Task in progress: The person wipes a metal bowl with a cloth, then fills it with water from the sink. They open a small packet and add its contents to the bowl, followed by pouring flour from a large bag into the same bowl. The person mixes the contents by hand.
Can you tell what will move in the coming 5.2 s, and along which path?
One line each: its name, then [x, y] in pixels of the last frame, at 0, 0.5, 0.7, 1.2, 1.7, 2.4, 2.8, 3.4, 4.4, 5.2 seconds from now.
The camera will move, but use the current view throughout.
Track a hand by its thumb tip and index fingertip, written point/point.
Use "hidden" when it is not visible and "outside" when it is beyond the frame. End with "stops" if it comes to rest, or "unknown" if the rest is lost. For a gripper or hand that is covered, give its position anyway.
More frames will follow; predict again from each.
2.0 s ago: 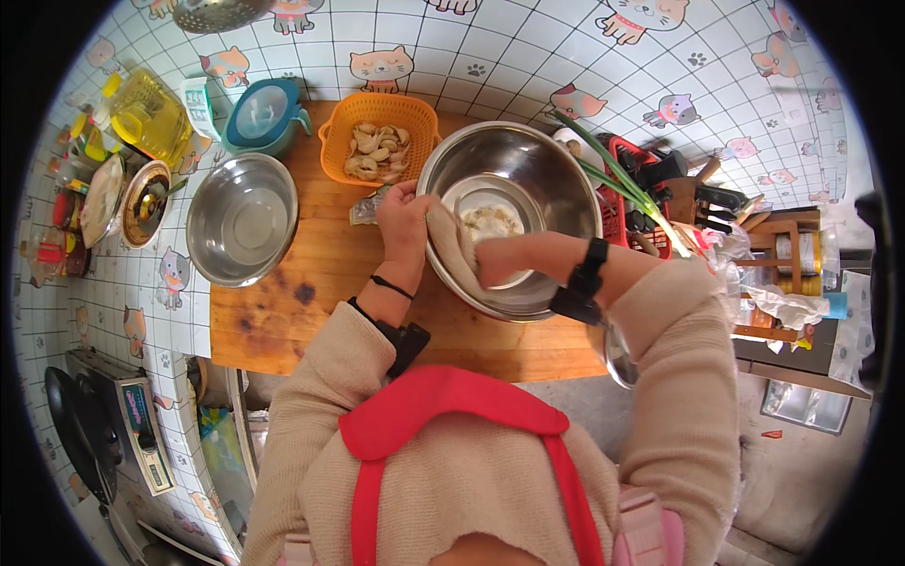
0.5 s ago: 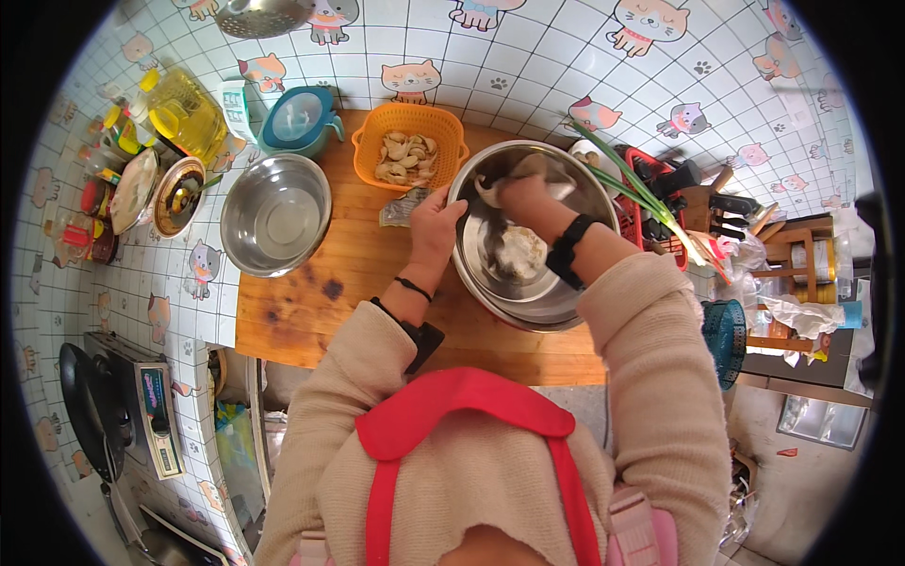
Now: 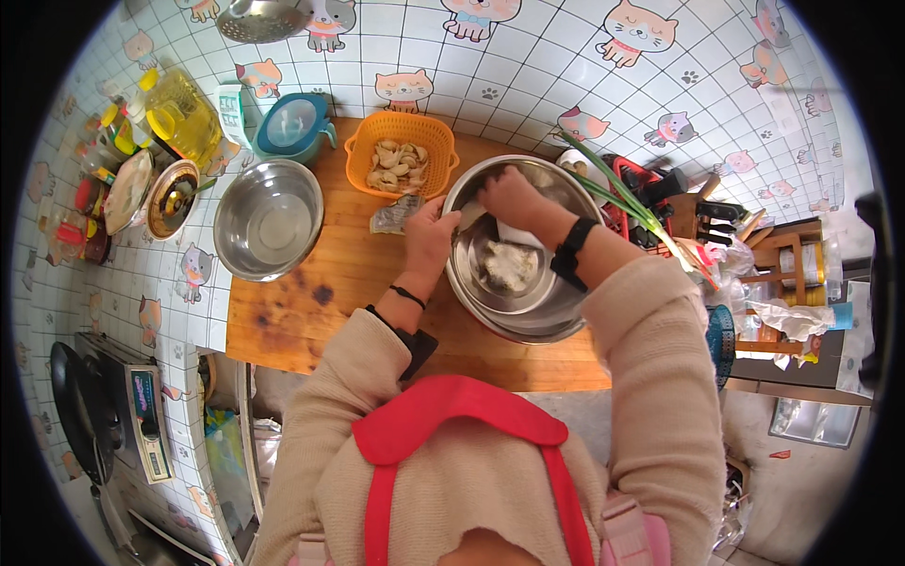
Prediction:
large steel mixing bowl: [526, 249] [527, 243] [531, 258] [539, 262] [533, 310] [541, 360] [528, 323] [532, 317] [738, 440] [710, 400]
cream ribbed dishcloth: [488, 215] [504, 303] [482, 265] [476, 319] [621, 161] [529, 251] [748, 340] [712, 343] stops
left hand: [457, 212]/[457, 194] [458, 208]/[458, 195] [461, 218]/[463, 204] [458, 220]/[459, 208] [435, 273]/[440, 255] [450, 307]/[448, 239] [421, 309]/[417, 285] [407, 322]/[399, 313] [708, 413]/[712, 408] [686, 395]/[684, 391]
right hand: [497, 208]/[496, 206] [502, 290]/[505, 290] [493, 230]/[494, 228] [505, 317]/[497, 315] [651, 171]/[645, 160] [625, 306]/[622, 272] [768, 375]/[768, 365] [614, 475]/[612, 469] [652, 480]/[649, 477] [691, 466]/[690, 464]

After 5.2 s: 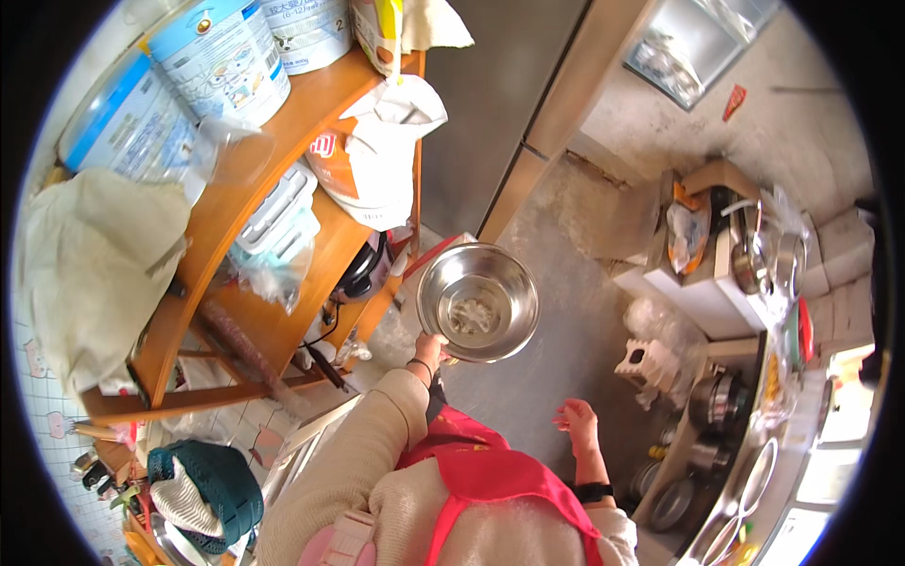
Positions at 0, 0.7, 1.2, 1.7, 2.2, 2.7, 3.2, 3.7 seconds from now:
metal spoon: hidden [398, 128] [392, 124] [446, 116] [453, 136] [328, 304] hidden hidden
left hand: [444, 340]/[441, 333] [387, 300]/[385, 297] [388, 364]/[385, 361] [397, 386]/[396, 381] [382, 391]/[383, 385] [363, 426]/[363, 418] [358, 482]/[359, 473] [357, 456]/[359, 448]
right hand: [567, 409]/[566, 402] [482, 156]/[480, 149] [411, 118]/[408, 116] [458, 110]/[449, 114] [496, 127]/[487, 119] [392, 287]/[380, 284] [212, 424]/[207, 416] [310, 340]/[306, 343]

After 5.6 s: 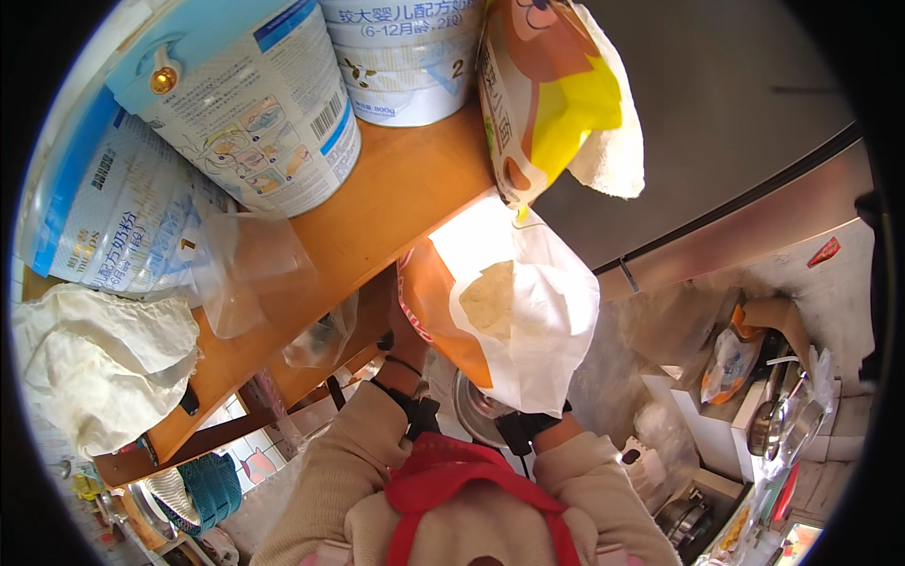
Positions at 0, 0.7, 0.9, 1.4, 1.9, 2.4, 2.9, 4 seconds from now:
orange and white flour bag: [498, 304] [508, 310] [513, 308] [508, 314] [494, 302] [510, 269] [514, 278] [534, 337]
right hand: [519, 357]/[522, 335] [461, 370]/[469, 345] [456, 363]/[465, 338] [481, 344]/[494, 319] [503, 297]/[517, 272] [496, 311]/[509, 278] [481, 324]/[493, 294] [520, 368]/[533, 332]

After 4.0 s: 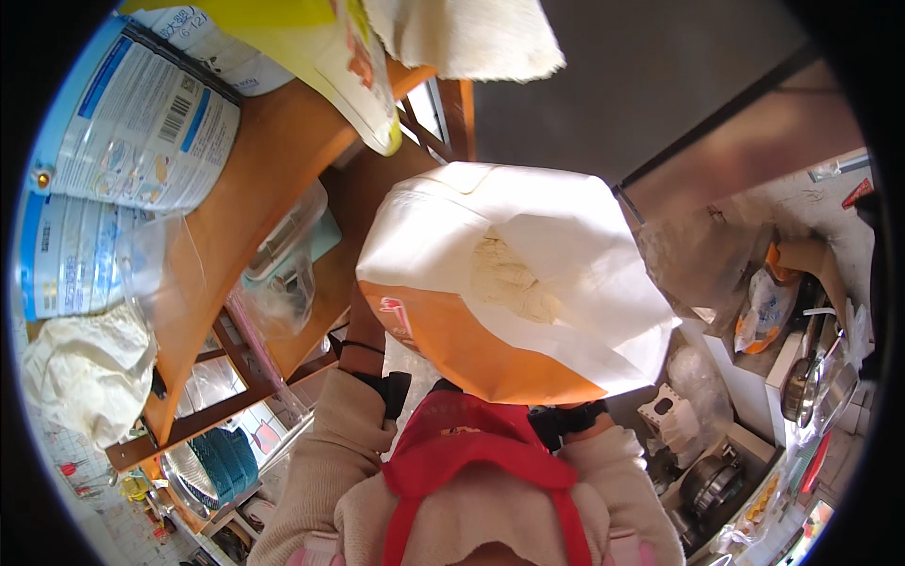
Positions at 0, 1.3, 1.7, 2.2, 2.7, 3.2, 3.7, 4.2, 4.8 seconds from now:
orange and white flour bag: [509, 286] [468, 388] [465, 388] [456, 396] [454, 400] [456, 400] [458, 408] [470, 415] [457, 418]
left hand: [366, 262]/[384, 252] [403, 397]/[408, 384] [420, 387]/[420, 374] [432, 390]/[434, 379] [421, 384]/[424, 379] [414, 378]/[420, 383] [420, 387]/[424, 393] [439, 395]/[439, 401] [424, 401]/[427, 405]
right hand: [503, 321]/[518, 279] [498, 408]/[484, 390] [493, 406]/[475, 395] [484, 408]/[464, 397] [485, 410]/[462, 400] [488, 411]/[462, 399] [492, 411]/[466, 404] [505, 413]/[480, 407] [487, 420]/[463, 412]

